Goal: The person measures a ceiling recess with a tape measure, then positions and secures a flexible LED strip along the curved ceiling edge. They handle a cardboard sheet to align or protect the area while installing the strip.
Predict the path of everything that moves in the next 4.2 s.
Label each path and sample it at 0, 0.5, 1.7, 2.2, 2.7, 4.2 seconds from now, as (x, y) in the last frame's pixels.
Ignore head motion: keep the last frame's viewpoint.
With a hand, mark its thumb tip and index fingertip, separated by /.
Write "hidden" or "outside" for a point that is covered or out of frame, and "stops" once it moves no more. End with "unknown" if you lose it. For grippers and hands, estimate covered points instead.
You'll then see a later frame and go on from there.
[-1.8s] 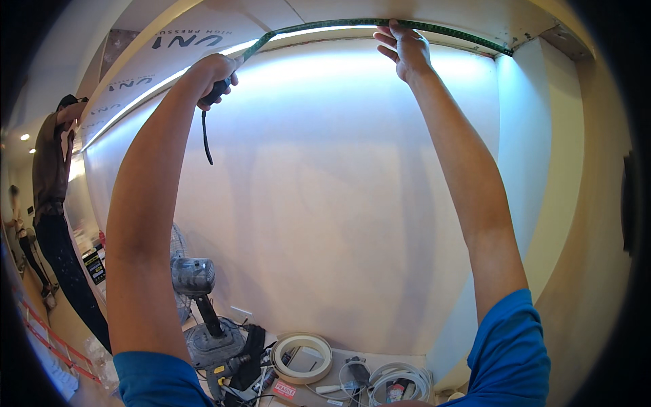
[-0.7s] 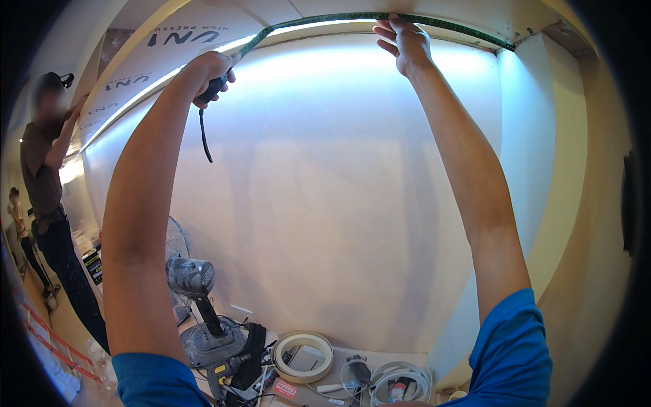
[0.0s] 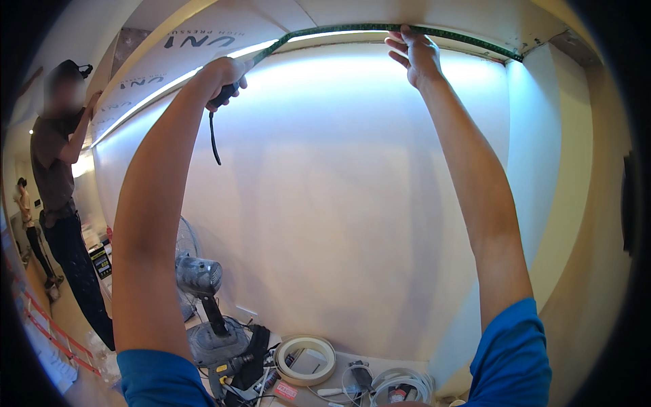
black tape measure with green blade: (225, 94) (194, 107) (142, 73) (148, 76) (170, 76) (180, 75)
left hand: (252, 64)/(240, 88) (224, 72)/(211, 99) (170, 37)/(158, 66) (174, 40)/(163, 67) (203, 33)/(186, 62) (211, 36)/(199, 59)
right hand: (405, 28)/(399, 26) (406, 37)/(397, 39) (480, 0)/outside (481, 7)/(466, 4) (527, 23)/(510, 14) (526, 30)/(511, 22)

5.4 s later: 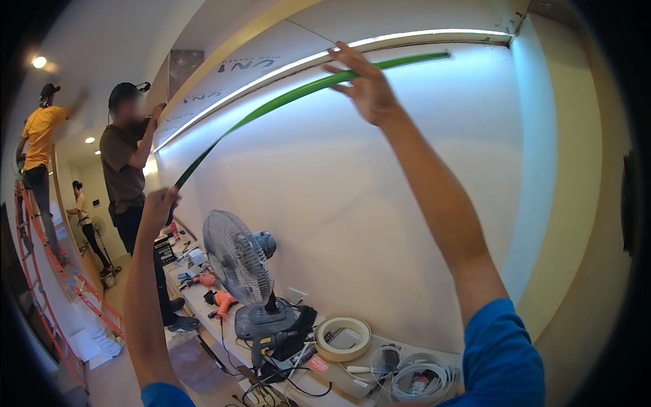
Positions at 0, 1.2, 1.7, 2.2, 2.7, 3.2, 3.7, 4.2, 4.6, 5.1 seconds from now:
black tape measure with green blade: (171, 211) outside outside outside outside outside (147, 401) (154, 394) (130, 369) (107, 346)
left hand: (176, 187)/(177, 203) outside outside outside outside outside (155, 398)/outside (156, 399)/(167, 397) outside outside
right hand: (343, 58)/(339, 44) (343, 196)/(332, 201) (237, 329)/(224, 330) outside outside outside (151, 377)/(154, 377) (149, 382)/(153, 391) (127, 354)/(130, 360) (98, 328)/(102, 336)

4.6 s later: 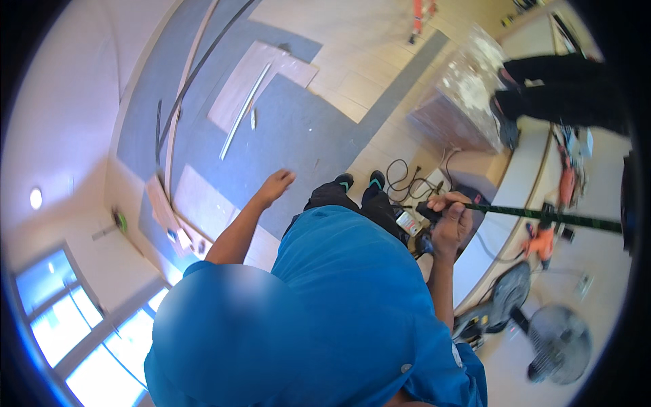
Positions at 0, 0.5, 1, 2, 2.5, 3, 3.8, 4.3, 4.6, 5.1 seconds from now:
black tape measure with green blade: (428, 211) (442, 116) (352, 132) (316, 163) (289, 91) (276, 132) (264, 155) (184, 245) (162, 247) (164, 274)
left hand: (294, 177)/(295, 179) (353, 283)/(359, 281) (359, 279)/(363, 272) (307, 278)/(317, 275) (358, 245)/(366, 250) (368, 244)/(376, 247) (370, 279)/(376, 280) (338, 312)/(338, 310) (328, 320)/(326, 316) (139, 332)/(126, 319)
right hand: (458, 204)/(446, 197) (472, 85)/(452, 85) (372, 85)/(358, 91) (321, 109)/(311, 116) (255, 49)/(256, 63) (232, 83)/(232, 102) (236, 112)/(238, 125) (137, 194)/(142, 204) (132, 223)/(138, 229) (166, 277)/(163, 277)

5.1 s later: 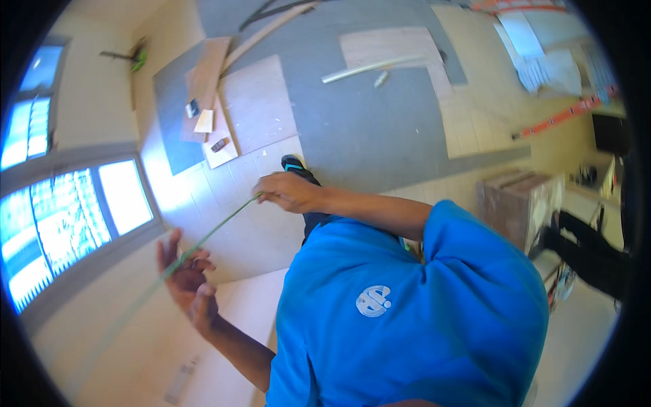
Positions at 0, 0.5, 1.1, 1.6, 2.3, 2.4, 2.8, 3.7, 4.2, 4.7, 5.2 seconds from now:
black tape measure with green blade: (260, 194) (188, 143) (258, 120) (226, 121) (271, 98) (270, 97) (296, 124) (530, 221) (570, 216) (589, 193) (575, 182)
left hand: (208, 287)/(160, 240) (128, 178)/(130, 159) (218, 121)/(220, 120) (229, 102)/(224, 105) (240, 84)/(238, 89) (245, 86)/(242, 89) (276, 94)/(274, 91) (531, 221)/(536, 218) (614, 234)/(614, 232) unknown
right hand: (262, 200)/(255, 197) (194, 166)/(195, 165) (340, 223)/(344, 224) (280, 249)/(284, 249) (269, 281)/(275, 281) (273, 281)/(278, 281) (322, 276)/(326, 274) (493, 221)/(506, 219) (532, 205)/(541, 202) (568, 181)/(563, 181) (579, 180)/(575, 175)

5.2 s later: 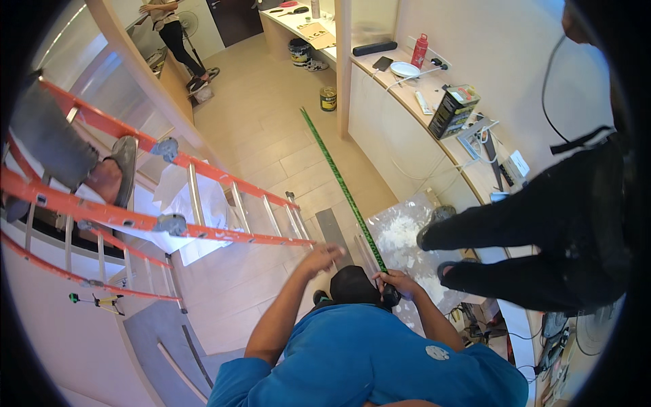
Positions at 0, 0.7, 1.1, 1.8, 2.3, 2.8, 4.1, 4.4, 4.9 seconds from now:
black tape measure with green blade: (390, 295) (384, 185) (390, 169) (312, 151) (303, 170) (318, 177) (246, 140) (228, 120) (225, 107)
wood-grain laminate sheet with grey back: (317, 36) (317, 36) (317, 36) (318, 32) (312, 26) (284, 1) (288, 11) (278, 10) (273, 12)
left hand: (343, 250)/(342, 253) (315, 114)/(316, 119) (311, 83)/(312, 86) (319, 51)/(316, 55) (306, 33)/(307, 34) (274, 24)/(276, 23) (276, 34)/(280, 32) (282, 33)/(285, 33) (288, 29)/(290, 31)
right hand: (382, 273)/(374, 279) (373, 171)/(374, 176) (380, 159)/(382, 163) (313, 146)/(312, 150) (304, 162)/(304, 165) (317, 166)/(318, 173) (261, 130)/(262, 142) (239, 116)/(242, 120) (234, 105)/(235, 110)

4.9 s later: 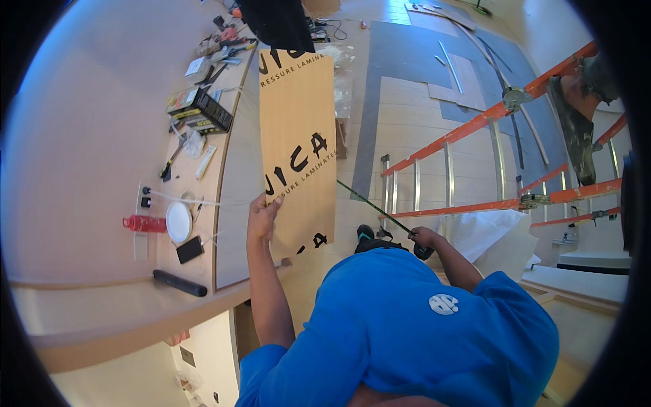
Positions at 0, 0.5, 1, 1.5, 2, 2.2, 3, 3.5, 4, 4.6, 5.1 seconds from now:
black tape measure with green blade: (422, 250) (399, 297) (358, 295) (351, 279) (402, 175) (417, 126) (440, 16) (426, 1) outside outside outside
wood-grain laminate sheet with grey back: (298, 153) (285, 166) (276, 133) (247, 109) (292, 30) (327, 7) outside outside outside outside outside
left hand: (281, 198)/(283, 192) (270, 179)/(275, 172) (278, 154)/(287, 139) (297, 120)/(319, 134) (317, 69)/(338, 81) (336, 55)/(348, 63) outside/(410, 1) outside/(401, 2) (337, 1)/(343, 2) outside outside
right hand: (410, 237)/(409, 237) (394, 276)/(394, 274) (362, 278)/(363, 275) (358, 261)/(359, 257) (411, 151)/(409, 150) (421, 108)/(418, 108) (433, 5)/(427, 7) outside outside outside outside

